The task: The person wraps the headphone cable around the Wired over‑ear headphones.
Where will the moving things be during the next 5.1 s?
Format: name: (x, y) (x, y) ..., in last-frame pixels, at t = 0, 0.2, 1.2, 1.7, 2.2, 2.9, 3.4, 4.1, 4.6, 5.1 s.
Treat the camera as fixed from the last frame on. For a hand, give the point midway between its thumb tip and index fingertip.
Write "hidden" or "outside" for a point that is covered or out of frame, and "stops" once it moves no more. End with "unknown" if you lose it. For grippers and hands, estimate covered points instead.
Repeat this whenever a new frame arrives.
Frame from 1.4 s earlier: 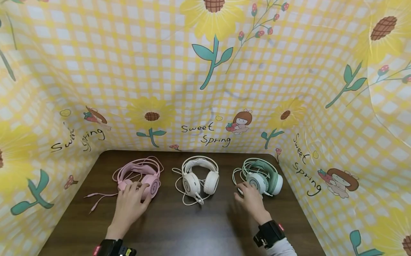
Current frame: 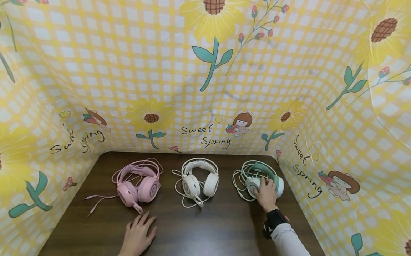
mint green wired over-ear headphones: (262, 180) (261, 182) (257, 179) (243, 185) (227, 195) (213, 204) (213, 206) (212, 204) (210, 203) (206, 202)
left hand: (150, 222) (149, 222) (150, 217) (161, 196) (174, 181) (180, 182) (181, 183) (182, 182) (187, 191) (179, 187)
right hand: (251, 182) (250, 185) (250, 192) (237, 206) (237, 219) (227, 224) (228, 225) (229, 221) (227, 221) (221, 217)

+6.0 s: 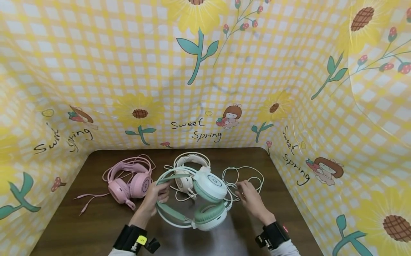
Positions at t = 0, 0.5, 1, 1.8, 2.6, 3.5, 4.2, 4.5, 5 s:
mint green wired over-ear headphones: (193, 198) (189, 198) (187, 197) (195, 203) (198, 209) (192, 207) (189, 195) (188, 187) (183, 172)
left hand: (164, 184) (161, 184) (160, 186) (167, 190) (169, 191) (160, 191) (155, 184) (154, 180) (150, 172)
right hand: (229, 189) (240, 183) (229, 190) (196, 185) (203, 175) (224, 171) (227, 174) (222, 183) (212, 193)

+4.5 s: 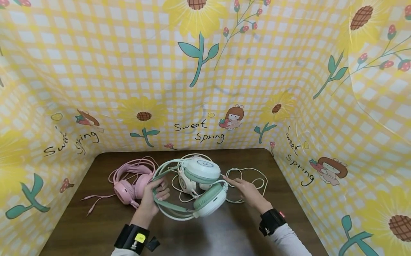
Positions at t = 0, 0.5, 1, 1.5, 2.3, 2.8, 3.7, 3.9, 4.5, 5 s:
mint green wired over-ear headphones: (191, 188) (185, 173) (179, 168) (170, 172) (175, 176) (191, 187) (199, 200) (200, 201) (198, 208) (193, 211)
left hand: (157, 181) (154, 172) (148, 172) (142, 175) (149, 175) (164, 178) (177, 185) (178, 184) (175, 189) (165, 192)
right hand: (225, 183) (215, 193) (207, 199) (212, 195) (221, 185) (212, 178) (207, 178) (207, 179) (209, 178) (220, 180)

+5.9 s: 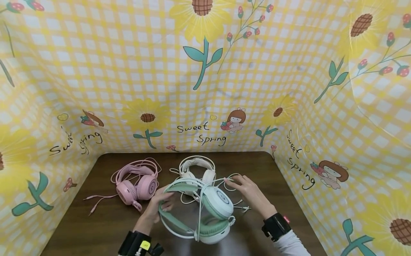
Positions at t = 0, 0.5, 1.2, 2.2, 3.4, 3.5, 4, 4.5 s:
mint green wired over-ear headphones: (197, 210) (195, 206) (193, 201) (191, 174) (184, 171) (185, 172) (194, 183) (198, 189)
left hand: (167, 193) (164, 190) (161, 187) (160, 174) (154, 174) (155, 174) (165, 179) (169, 182)
right hand: (227, 184) (229, 182) (235, 184) (217, 200) (229, 189) (227, 187) (219, 179) (214, 181)

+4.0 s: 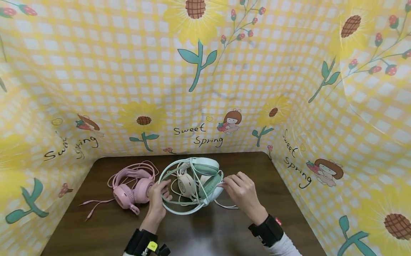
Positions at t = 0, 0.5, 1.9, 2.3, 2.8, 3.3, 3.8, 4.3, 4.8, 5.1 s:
mint green wired over-ear headphones: (191, 185) (195, 191) (201, 210) (199, 209) (196, 208) (194, 203) (195, 196) (195, 189) (195, 180) (192, 176)
left hand: (162, 182) (166, 185) (176, 194) (168, 195) (165, 193) (161, 192) (162, 187) (159, 183) (159, 177) (158, 176)
right hand: (215, 180) (211, 182) (214, 181) (219, 178) (225, 177) (226, 177) (223, 179) (222, 185) (223, 185) (222, 182)

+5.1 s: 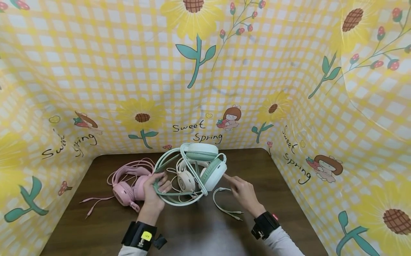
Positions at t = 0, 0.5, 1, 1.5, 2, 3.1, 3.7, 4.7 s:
mint green wired over-ear headphones: (191, 174) (188, 166) (183, 162) (174, 163) (167, 164) (173, 171) (187, 178) (202, 197)
left hand: (157, 174) (155, 172) (154, 171) (147, 175) (141, 175) (147, 179) (160, 179) (178, 187)
right hand: (222, 179) (213, 186) (205, 192) (206, 188) (225, 183) (215, 166) (212, 168) (211, 170)

